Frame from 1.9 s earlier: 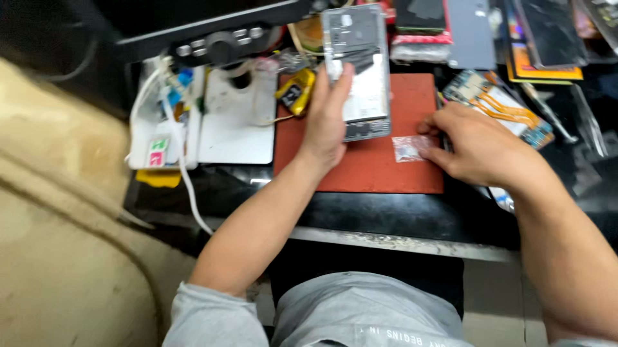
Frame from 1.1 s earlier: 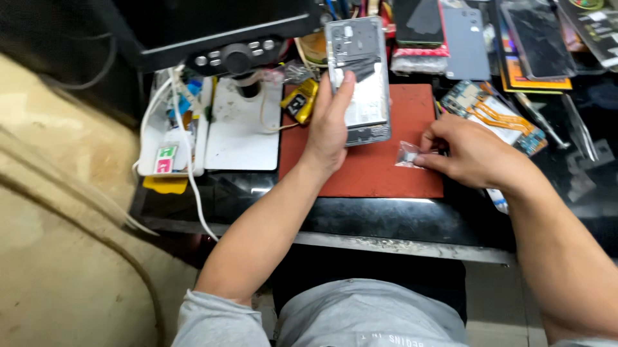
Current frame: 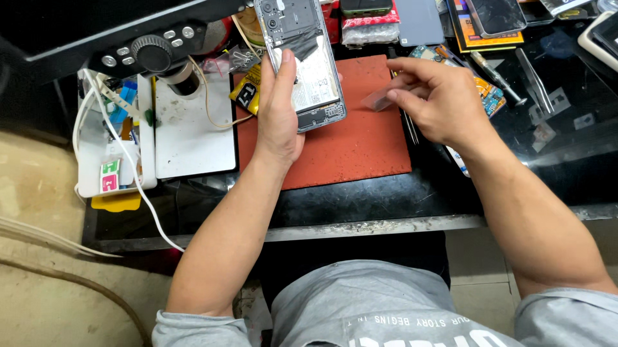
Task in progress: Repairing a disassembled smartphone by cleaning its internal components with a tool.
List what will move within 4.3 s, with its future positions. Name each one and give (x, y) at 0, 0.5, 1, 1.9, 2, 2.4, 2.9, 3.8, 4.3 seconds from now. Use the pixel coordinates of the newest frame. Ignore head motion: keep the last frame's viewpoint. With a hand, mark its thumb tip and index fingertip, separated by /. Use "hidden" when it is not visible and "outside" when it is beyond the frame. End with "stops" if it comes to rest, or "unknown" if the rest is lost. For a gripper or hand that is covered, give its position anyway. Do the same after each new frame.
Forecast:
smartphone with back cover removed: (302, 60) (302, 63) (302, 60) (313, 74) (321, 80) (336, 89) (324, 82) (305, 70) (303, 68)
small clear plastic bag: (380, 98) (373, 105) (367, 113) (382, 94) (384, 92) (374, 101) (381, 86) (380, 83) (383, 79)
left hand: (287, 54)/(296, 35) (287, 53)/(296, 33) (287, 55)/(293, 37) (315, 73)/(301, 51) (326, 83)/(279, 34) (356, 104)/(353, 93) (332, 81)/(336, 72) (298, 64)/(265, 39) (296, 63)/(264, 41)
right hand: (394, 94)/(388, 66) (391, 77)/(399, 76) (345, 131)/(358, 93) (371, 112)/(370, 90) (372, 106)/(373, 82) (358, 119)/(358, 90) (372, 103)/(375, 76) (399, 90)/(386, 52) (398, 71)/(388, 57)

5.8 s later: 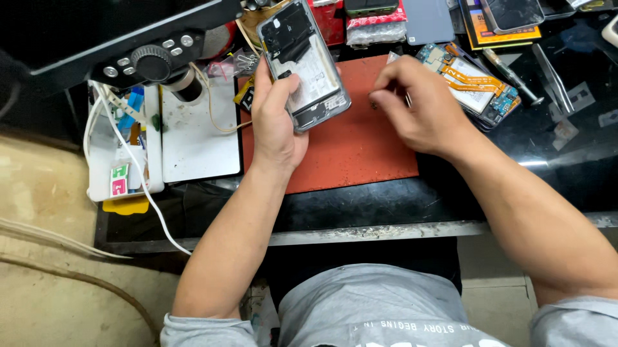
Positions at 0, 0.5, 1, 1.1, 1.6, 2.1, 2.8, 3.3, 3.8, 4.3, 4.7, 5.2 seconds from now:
smartphone with back cover removed: (303, 64) (311, 66) (306, 61) (306, 61) (311, 68) (313, 71) (320, 71) (322, 69) (296, 59) (294, 57) (297, 54) (308, 58)
small SIM card tray: hidden hidden (369, 97) (363, 103) (366, 104) (366, 108) (365, 114) hidden hidden hidden hidden hidden
left hand: (295, 79)/(285, 42) (297, 84)/(291, 43) (310, 81)/(268, 46) (309, 81)/(265, 47) (315, 80)/(286, 41) (310, 79)/(295, 49) (322, 84)/(272, 49) (328, 92)/(276, 52) (301, 79)/(261, 29) (296, 76)/(256, 27) (299, 75)/(263, 23) (307, 80)/(271, 26)
right hand: (373, 100)/(375, 101) (393, 89)/(390, 96) (372, 103)/(376, 96) (369, 108)/(375, 95) (372, 105)/(387, 92) (381, 95)/(374, 97) (372, 111)/(370, 123) (371, 107)/(372, 102) (457, 35)/(458, 34) (458, 64)/(454, 60) (542, 32)/(540, 35) (526, 91)/(517, 73)

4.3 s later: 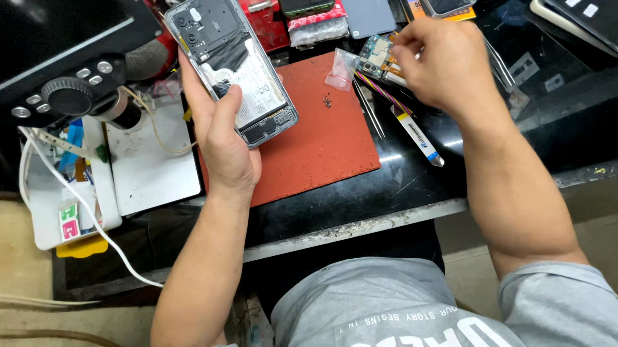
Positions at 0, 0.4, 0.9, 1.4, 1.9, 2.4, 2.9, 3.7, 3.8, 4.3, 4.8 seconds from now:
smartphone with back cover removed: (232, 69) (234, 66) (247, 69) (245, 75) (245, 81) (243, 79) (248, 77) (278, 84) stops
precision screwdriver: (452, 58) (452, 58) (456, 55) (458, 46) (347, 108) (356, 95) (358, 93) (325, 101) (325, 100) (329, 102) (330, 102)
bunch of tiny screws: (327, 100) (327, 100) (327, 100) (327, 100) (327, 100) (330, 95) (329, 86) (298, 89) (298, 89) (302, 92) (304, 94)
left hand: (236, 89)/(187, 43) (239, 88)/(193, 38) (248, 92)/(204, 41) (240, 92)/(198, 50) (237, 90)/(196, 46) (238, 88)/(198, 45) (247, 92)/(204, 49) (286, 98)/(291, 91) stops
right hand: (401, 54)/(397, 50) (473, 14)/(472, 17) (469, 72)/(458, 55) (454, 57)/(460, 35) (350, 116)/(337, 106) (353, 98)/(347, 89) (358, 89)/(354, 86) (327, 92)/(321, 88) (328, 92)/(321, 89) (335, 93)/(326, 89) (337, 95)/(332, 85)

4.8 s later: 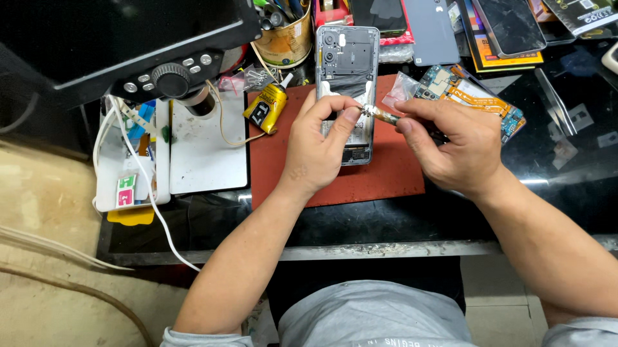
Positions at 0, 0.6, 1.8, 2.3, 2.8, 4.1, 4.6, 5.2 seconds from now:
smartphone with back cover removed: (346, 93) (351, 87) (335, 80) (337, 82) (343, 83) (323, 81) (318, 79) (337, 76)
precision screwdriver: (404, 122) (408, 100) (377, 81) (383, 84) (397, 83) (397, 89) (395, 85) (392, 77)
bunch of tiny screws: (368, 111) (370, 85) hidden hidden (361, 78) (346, 95) (345, 89) (351, 75)
left hand: (354, 111)/(357, 109) (358, 120)/(361, 120) (346, 116)/(343, 118) (354, 116)/(353, 119) (357, 113)/(360, 111) (332, 98)/(337, 93) (330, 96)/(336, 87) (331, 116)/(360, 98)
right hand: (402, 117)/(398, 107) (408, 97)/(405, 100) (386, 86)/(365, 52) (384, 79)/(372, 51) (394, 85)/(375, 60) (387, 87)/(378, 84) (389, 82)/(379, 75) (383, 76)/(374, 67)

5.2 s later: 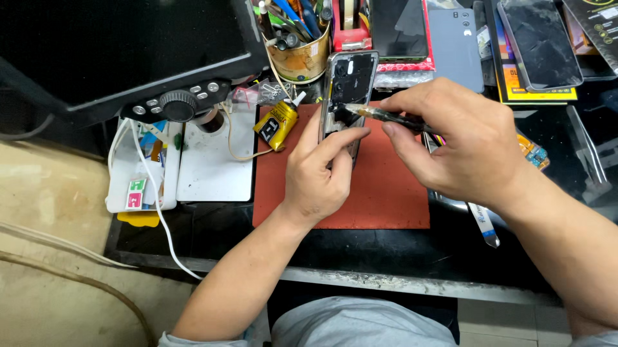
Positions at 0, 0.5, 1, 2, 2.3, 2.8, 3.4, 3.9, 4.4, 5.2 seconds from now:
smartphone with back cover removed: (346, 108) (351, 110) (350, 109) (330, 113) (327, 114) (324, 112) (323, 112) (324, 113) (323, 113) (331, 111)
precision screwdriver: (399, 119) (390, 119) (393, 122) (376, 120) (371, 123) (370, 127) (375, 132) (373, 133) (374, 132) (408, 114)
bunch of tiny screws: (359, 110) (356, 107) (354, 107) (342, 109) (340, 114) (338, 120) (338, 123) (336, 125) (337, 125) (359, 98)
left hand: (336, 146)/(367, 133) (341, 153)/(371, 140) (344, 152)/(372, 142) (331, 127)/(341, 119) (331, 124)/(337, 116) (325, 121)/(332, 114) (322, 120)/(332, 123) (324, 120)/(332, 121) (323, 120)/(334, 120) (328, 137)/(351, 122)
right hand: (390, 116)/(381, 108) (389, 115)/(385, 86) (395, 124)/(377, 95) (383, 121)/(364, 111) (381, 125)/(359, 121) (380, 129)/(360, 124) (380, 135)/(360, 126) (379, 135)/(361, 130) (381, 135)/(363, 130) (403, 114)/(399, 109)

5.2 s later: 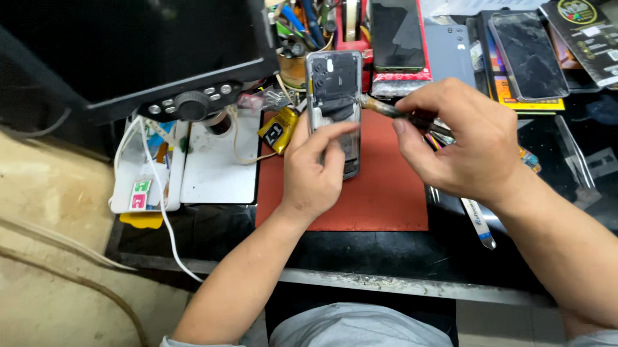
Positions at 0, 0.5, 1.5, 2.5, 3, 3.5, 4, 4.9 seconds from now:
smartphone with back cover removed: (334, 114) (353, 113) (353, 112) (359, 112) (337, 116) (330, 118) (330, 116) (333, 114)
precision screwdriver: (408, 116) (413, 108) (411, 111) (415, 111) (401, 114) (381, 128) (383, 131) (405, 117)
bunch of tiny screws: (362, 100) (367, 89) (370, 93) (375, 93) (362, 103) (347, 121) (347, 125) (361, 108)
left hand: (330, 139)/(353, 125) (342, 153)/(372, 143) (345, 159)/(374, 147) (348, 162)/(377, 152) (335, 138)/(355, 124) (339, 130)/(341, 125) (335, 129)/(341, 124) (334, 136)/(351, 122)
right hand: (403, 116)/(399, 111) (407, 106)/(415, 94) (392, 119)/(391, 78) (396, 115)/(397, 77) (410, 104)/(393, 94) (385, 125)/(371, 116) (390, 125)/(376, 120) (398, 118)/(393, 111)

